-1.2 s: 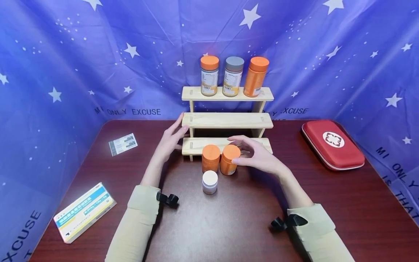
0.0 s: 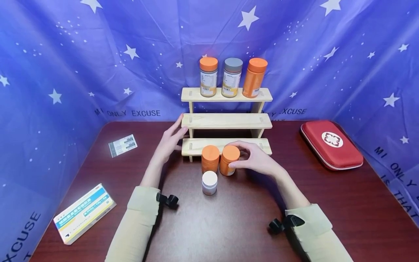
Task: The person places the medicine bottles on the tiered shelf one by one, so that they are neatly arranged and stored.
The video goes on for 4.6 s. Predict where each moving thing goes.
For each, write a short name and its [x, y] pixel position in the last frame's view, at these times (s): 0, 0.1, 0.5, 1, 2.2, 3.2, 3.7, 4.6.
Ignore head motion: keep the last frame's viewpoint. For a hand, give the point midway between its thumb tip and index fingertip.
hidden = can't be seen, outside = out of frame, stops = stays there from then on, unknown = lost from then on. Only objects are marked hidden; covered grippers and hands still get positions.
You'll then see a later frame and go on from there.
orange medicine bottle: [229, 161] [229, 161] [229, 160] [231, 160] [249, 142] [247, 116] [232, 102] [211, 102]
right hand: [230, 157] [230, 157] [230, 157] [233, 155] [254, 134] [251, 104] [234, 89] [210, 90]

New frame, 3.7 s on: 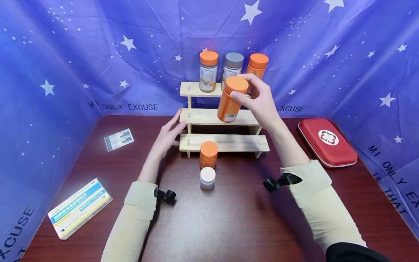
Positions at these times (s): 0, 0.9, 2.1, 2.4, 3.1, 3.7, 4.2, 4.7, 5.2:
orange medicine bottle: [232, 99] [210, 98] [207, 103] stops
right hand: [236, 86] [210, 85] [207, 93] [207, 94] [221, 99] [236, 112] [232, 123] [223, 133] [217, 144]

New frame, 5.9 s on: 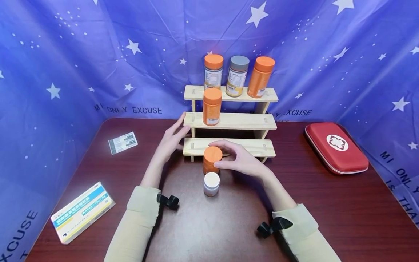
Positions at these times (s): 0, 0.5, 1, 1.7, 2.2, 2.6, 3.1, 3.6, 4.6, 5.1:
orange medicine bottle: [213, 161] [212, 161] [215, 159] [226, 149] [234, 142] [239, 136] [243, 120] [239, 111] [235, 108] [236, 108]
right hand: [214, 155] [213, 157] [217, 153] [231, 142] [239, 135] [245, 127] [249, 110] [243, 99] [240, 97] [240, 96]

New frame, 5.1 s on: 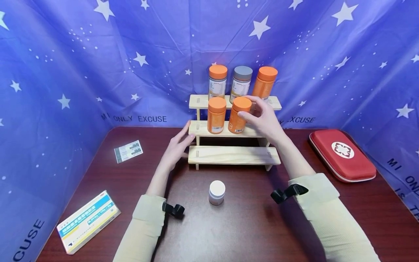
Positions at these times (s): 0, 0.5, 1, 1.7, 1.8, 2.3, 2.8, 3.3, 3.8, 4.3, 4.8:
small white medicine bottle: [217, 192] [217, 192] [217, 192] [217, 192] [217, 192] [217, 192] [217, 192] [216, 193] [217, 192] [222, 184] [233, 173]
right hand: [243, 104] [247, 107] [267, 122] [243, 153] [239, 158] [224, 182] [217, 194] [216, 194] [217, 193] [222, 183] [233, 170]

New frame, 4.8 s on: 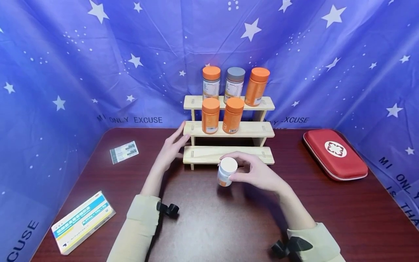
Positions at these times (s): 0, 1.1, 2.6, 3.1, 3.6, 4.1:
small white medicine bottle: [227, 172] [251, 144] [253, 121] stops
right hand: [227, 170] [255, 140] [256, 116] stops

